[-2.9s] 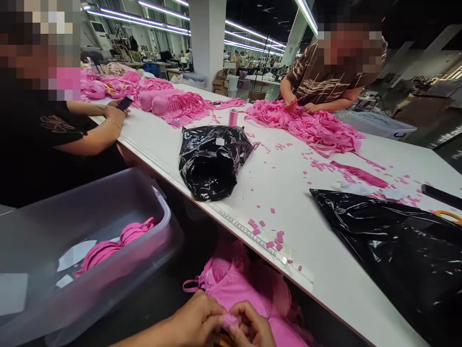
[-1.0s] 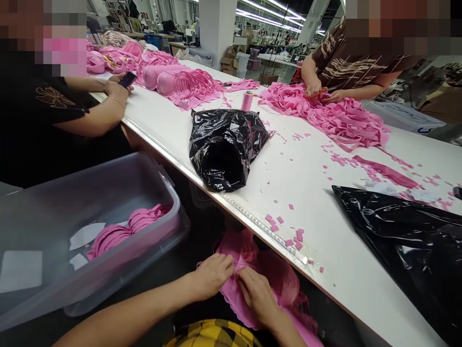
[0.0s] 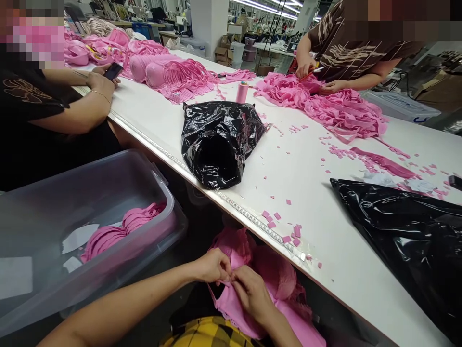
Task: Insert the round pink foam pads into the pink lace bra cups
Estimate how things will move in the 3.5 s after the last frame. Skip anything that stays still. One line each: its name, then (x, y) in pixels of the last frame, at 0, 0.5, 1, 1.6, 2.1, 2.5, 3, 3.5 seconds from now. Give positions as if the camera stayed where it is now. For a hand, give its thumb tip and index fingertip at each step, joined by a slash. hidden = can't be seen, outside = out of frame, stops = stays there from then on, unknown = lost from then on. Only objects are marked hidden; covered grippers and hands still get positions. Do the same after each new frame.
pink lace bra: (235, 294) (245, 294) (243, 294) (250, 288) (251, 285) (251, 287) (255, 288) (255, 282)
left hand: (228, 283)/(232, 284) (227, 287)/(229, 287) (229, 287)/(233, 287) (230, 286)/(234, 289) (228, 291)/(236, 292) (231, 292)/(232, 301) (230, 284)/(238, 277) (231, 283)/(235, 281)
right hand: (234, 281)/(231, 287) (251, 279)/(247, 279) (248, 275)/(246, 278) (241, 285)/(239, 294) (239, 291)/(240, 298) (237, 288)/(240, 297) (235, 287)/(236, 296) (240, 291)/(241, 297)

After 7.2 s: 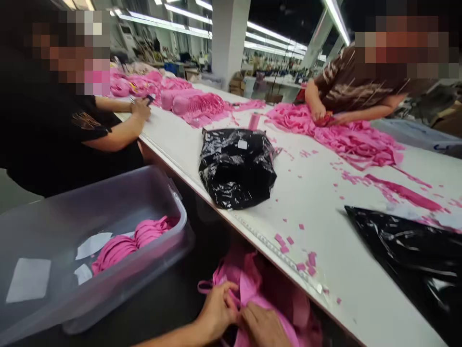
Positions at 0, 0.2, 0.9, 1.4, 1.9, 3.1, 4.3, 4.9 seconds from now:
pink lace bra: (249, 297) (256, 313) (259, 328) (263, 329) (250, 314) (262, 313) (267, 316) (269, 320)
left hand: (246, 315)/(240, 291) (246, 324)/(242, 296) (242, 317)/(242, 284) (244, 314)/(245, 319) (241, 314)/(238, 309) (239, 310)/(238, 308) (241, 321)/(246, 318) (246, 316)/(243, 312)
right hand: (247, 327)/(241, 328) (248, 325)/(245, 329) (258, 301)/(253, 298) (257, 297)/(250, 289) (253, 296)/(252, 299) (244, 314)/(244, 321) (247, 323)/(245, 334) (247, 320)/(244, 331)

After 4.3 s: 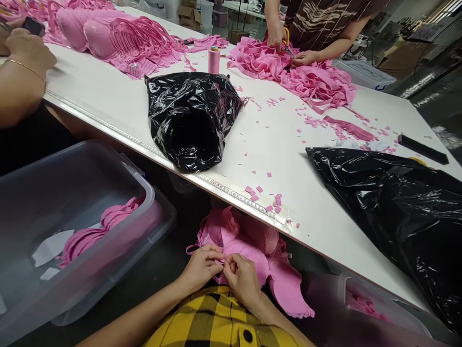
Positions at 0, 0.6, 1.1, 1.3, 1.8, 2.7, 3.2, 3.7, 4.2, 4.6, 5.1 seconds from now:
pink lace bra: (244, 254) (246, 257) (253, 259) (253, 261) (250, 264) (248, 266) (251, 268) (248, 277) (246, 276) (243, 270) (242, 270)
left hand: (223, 266)/(228, 262) (226, 261)/(224, 259) (230, 269)/(225, 266) (234, 270)/(230, 265) (238, 280)/(238, 272) (236, 261)/(240, 245) (240, 265)/(245, 251) (235, 277)/(247, 262) (238, 282)/(244, 256) (235, 276)/(239, 251) (229, 281)/(239, 256)
right hand: (228, 265)/(228, 273) (228, 263)/(227, 271) (231, 270)/(226, 272) (233, 273)/(228, 276) (233, 279)/(229, 284) (266, 250)/(265, 246) (266, 258)/(264, 261) (263, 257)/(270, 274) (261, 282)/(254, 253) (270, 282)/(268, 284) (257, 282)/(258, 292)

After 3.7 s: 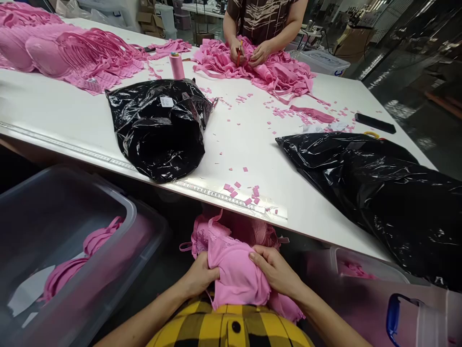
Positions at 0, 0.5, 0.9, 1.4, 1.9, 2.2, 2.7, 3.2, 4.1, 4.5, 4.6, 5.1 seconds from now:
pink lace bra: (239, 272) (236, 272) (234, 266) (235, 267) (233, 262) (232, 262) (228, 260) (229, 258) (230, 260) (231, 258) (230, 257) (227, 258)
left hand: (227, 275)/(237, 258) (229, 279)/(234, 253) (227, 273)/(230, 249) (223, 280)/(231, 253) (218, 270)/(220, 264) (219, 274)/(220, 257) unknown
right hand: (249, 250)/(259, 264) (250, 274)/(242, 248) (259, 272)/(259, 273) (251, 275)/(253, 284) (247, 276)/(247, 282) (245, 260)/(242, 261) (241, 265)/(238, 271) (242, 268)/(237, 271) (243, 266)/(239, 266) (244, 257)/(244, 257) stops

